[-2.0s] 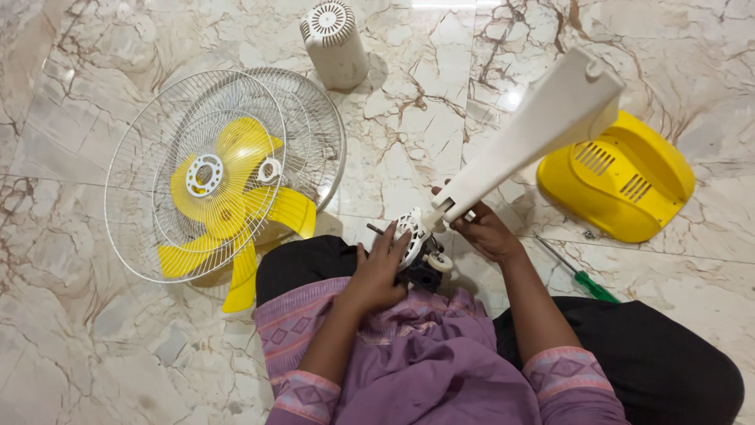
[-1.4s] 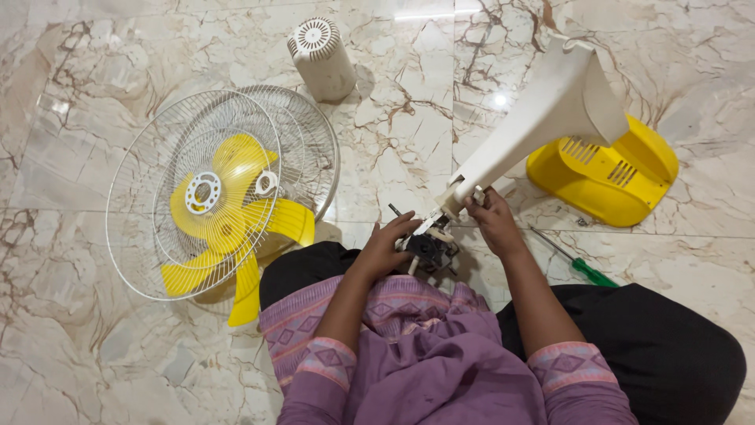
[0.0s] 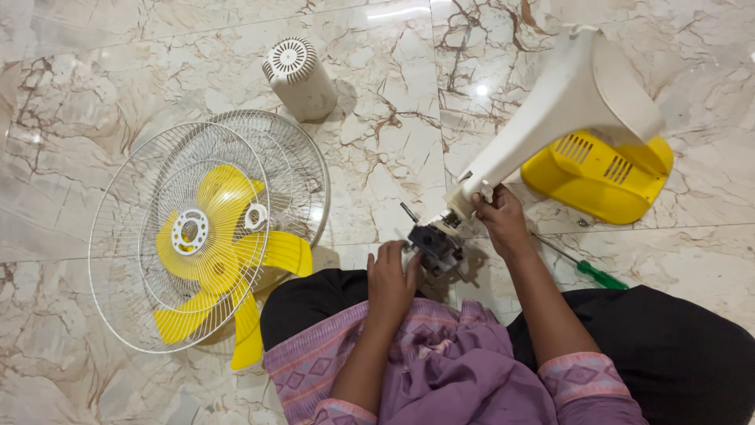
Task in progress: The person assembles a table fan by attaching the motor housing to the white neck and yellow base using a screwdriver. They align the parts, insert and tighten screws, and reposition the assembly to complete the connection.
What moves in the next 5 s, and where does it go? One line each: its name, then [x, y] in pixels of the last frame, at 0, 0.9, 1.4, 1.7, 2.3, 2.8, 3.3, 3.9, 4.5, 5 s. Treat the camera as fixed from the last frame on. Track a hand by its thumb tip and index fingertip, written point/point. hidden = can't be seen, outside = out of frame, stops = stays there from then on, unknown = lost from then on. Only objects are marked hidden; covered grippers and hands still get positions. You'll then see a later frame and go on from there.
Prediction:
white fan neck: [552, 118] [586, 156] [596, 208] [566, 223] [542, 222] [546, 219] [544, 217] [542, 217] [548, 215] [547, 199]
fan motor assembly: [435, 248] [426, 234] [420, 224] [398, 235] [383, 235] stops
small metal bolt: [485, 194] [486, 201] [489, 214] [463, 230] [443, 225] [443, 221] [443, 222] [441, 221] [450, 224] [448, 223]
left hand: [416, 259]/[404, 244] [418, 250]/[381, 232] [435, 250]/[399, 227] [413, 267]/[375, 243] [400, 262]/[353, 238] [445, 256]/[440, 228] [440, 244]/[441, 222] [442, 231]/[434, 211] [431, 238]/[432, 211] [432, 240]/[432, 208]
right hand: [475, 198]/[478, 184] [475, 200]/[485, 189] [477, 214]/[487, 210] [453, 232]/[462, 231] [437, 243]/[446, 228] [453, 241]/[455, 227] [455, 240]/[457, 223] [450, 239]/[448, 229] [517, 236]/[505, 200] [520, 220]/[501, 190]

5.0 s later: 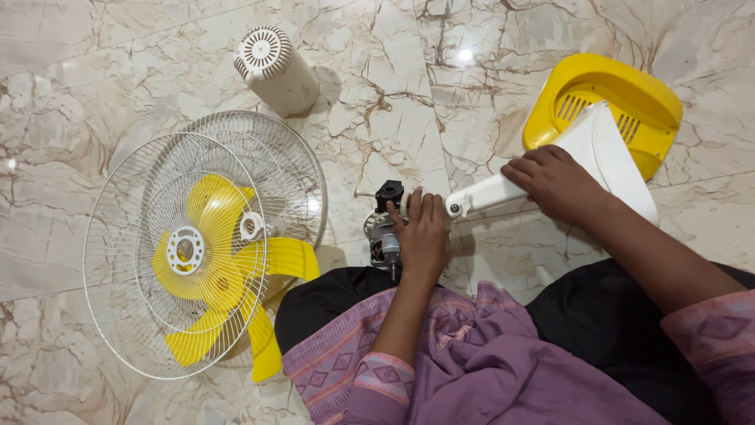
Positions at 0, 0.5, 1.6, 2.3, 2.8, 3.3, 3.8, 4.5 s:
white fan neck: [557, 174] [550, 168] [548, 167] [545, 151] [520, 135] [530, 148] stops
fan motor assembly: [388, 230] [388, 232] [387, 227] [383, 228] [367, 231] [381, 242] [404, 259] [389, 256]
left hand: [439, 229]/[435, 197] [440, 227]/[438, 199] [454, 209]/[443, 198] [441, 214]/[434, 181] [420, 211]/[419, 189] [435, 215]/[437, 205] [464, 241]/[452, 209] [453, 237]/[442, 204]
right hand: [529, 197]/[506, 169] [533, 186]/[501, 164] [526, 183]/[497, 159] [524, 178]/[497, 160] [501, 180]/[483, 171] [476, 212]/[490, 200] [491, 184]/[491, 184] [456, 287]/[449, 276]

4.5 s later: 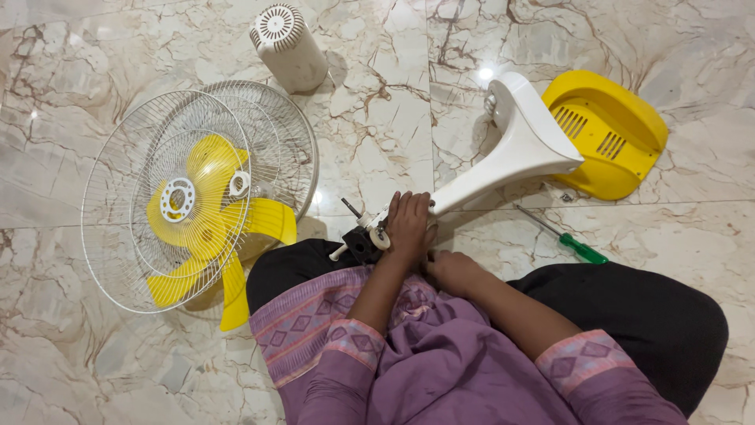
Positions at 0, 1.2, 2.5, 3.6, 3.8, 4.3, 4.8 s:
white fan neck: [514, 156] [505, 161] [507, 155] [523, 175] [526, 187] [525, 200] [532, 186]
small metal bolt: hidden hidden hidden [488, 230] [486, 239] [490, 245] [489, 237]
left hand: [434, 229]/[427, 195] [432, 223]/[423, 203] [433, 227]/[426, 200] [429, 239]/[419, 205] [426, 244]/[420, 206] [414, 253]/[420, 213] [409, 234]/[416, 202]
right hand: [431, 278]/[426, 267] [470, 247]/[458, 243] [480, 188]/[484, 188] [486, 204]/[491, 205] [486, 211]/[493, 212] [491, 218]/[494, 224] [493, 210]/[496, 210]

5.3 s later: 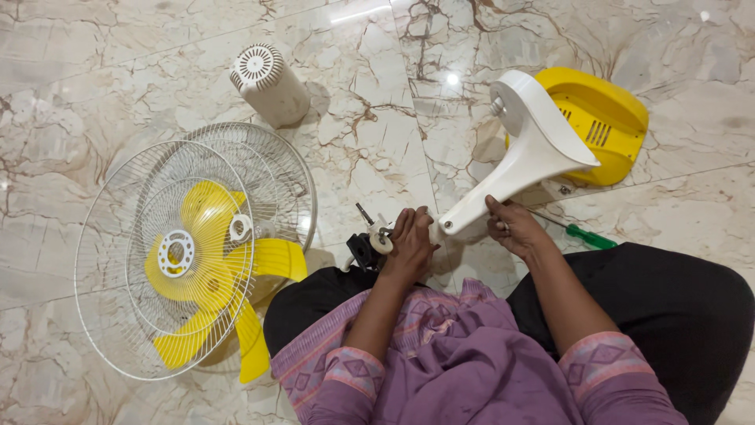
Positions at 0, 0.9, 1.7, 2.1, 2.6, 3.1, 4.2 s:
white fan neck: [526, 159] [534, 161] [536, 159] [536, 161] [538, 169] [538, 169] [543, 210]
left hand: [437, 244]/[429, 219] [447, 241]/[433, 200] [443, 238]/[430, 198] [443, 233]/[433, 206] [443, 238]/[429, 211] [443, 239]/[428, 213] [446, 241]/[437, 220]
right hand: [488, 196]/[491, 205] [493, 196]/[492, 199] [487, 204]/[491, 197] [489, 204]/[493, 198] [492, 211]/[495, 208] [477, 243]/[479, 205] [470, 244]/[480, 213]

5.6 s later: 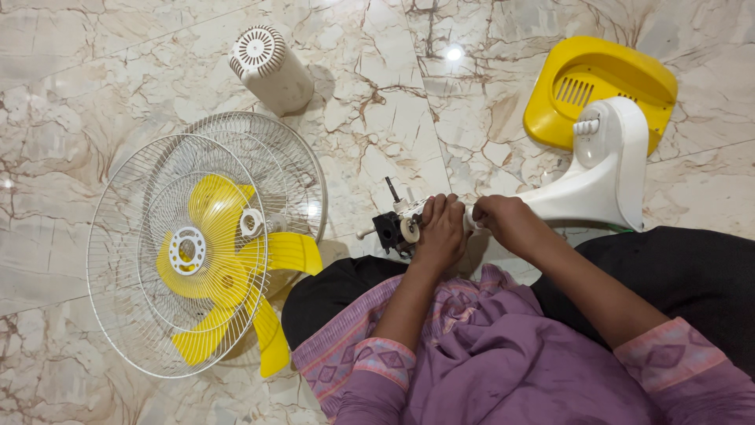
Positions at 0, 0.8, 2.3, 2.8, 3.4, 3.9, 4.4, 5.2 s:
white fan neck: [576, 191] [579, 196] [578, 210] [577, 217] [574, 219] [569, 219] [563, 216] [573, 202]
left hand: [469, 231]/[461, 209] [467, 233]/[457, 208] [461, 237]/[461, 203] [459, 231]/[464, 207] [462, 236]/[462, 207] [458, 233]/[460, 219] [454, 231]/[458, 215] [471, 231]/[474, 215]
right hand: [481, 220]/[479, 215] [480, 215]/[473, 217] [476, 231]/[473, 211] [475, 235]/[471, 215] [474, 238]/[471, 215] [466, 237]/[468, 217] [465, 236]/[467, 217] [539, 233]/[522, 205]

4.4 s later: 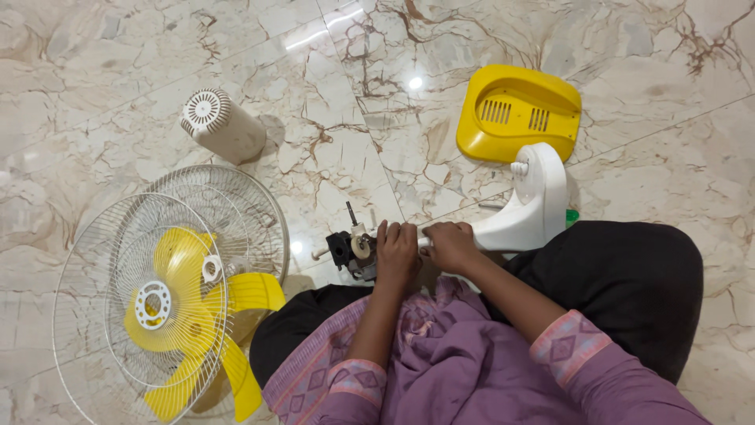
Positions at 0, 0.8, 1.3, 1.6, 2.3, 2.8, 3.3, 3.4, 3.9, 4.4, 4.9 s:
white fan neck: [507, 224] [513, 211] [496, 174] [482, 165] [480, 163] [481, 157] [471, 152] [471, 149] [467, 126] [456, 118] [451, 116]
fan motor assembly: [356, 249] [363, 253] [360, 251] [345, 240] [343, 236] [346, 236] [342, 237] [341, 236] [350, 236] [358, 241] [386, 253]
small metal bolt: hidden hidden hidden hidden hidden hidden [407, 211] [406, 209] [407, 199] [406, 193] [411, 204]
left hand: [411, 248]/[413, 233] [427, 247]/[426, 231] [419, 232]/[407, 206] [409, 218]/[392, 194] [399, 220]/[389, 191] [402, 219]/[389, 190] [398, 212]/[384, 186] [401, 213]/[386, 186] [405, 207]/[386, 181] [405, 207]/[384, 180] [416, 219]/[399, 201]
right hand: [423, 253]/[424, 235] [488, 242]/[470, 218] [476, 202]/[455, 186] [451, 162]/[430, 142] [511, 164]/[520, 146] [513, 158]/[524, 141] [493, 140]/[510, 123] [492, 133]/[509, 116] [492, 113]/[503, 61] [475, 84]/[491, 62] [455, 73]/[464, 52]

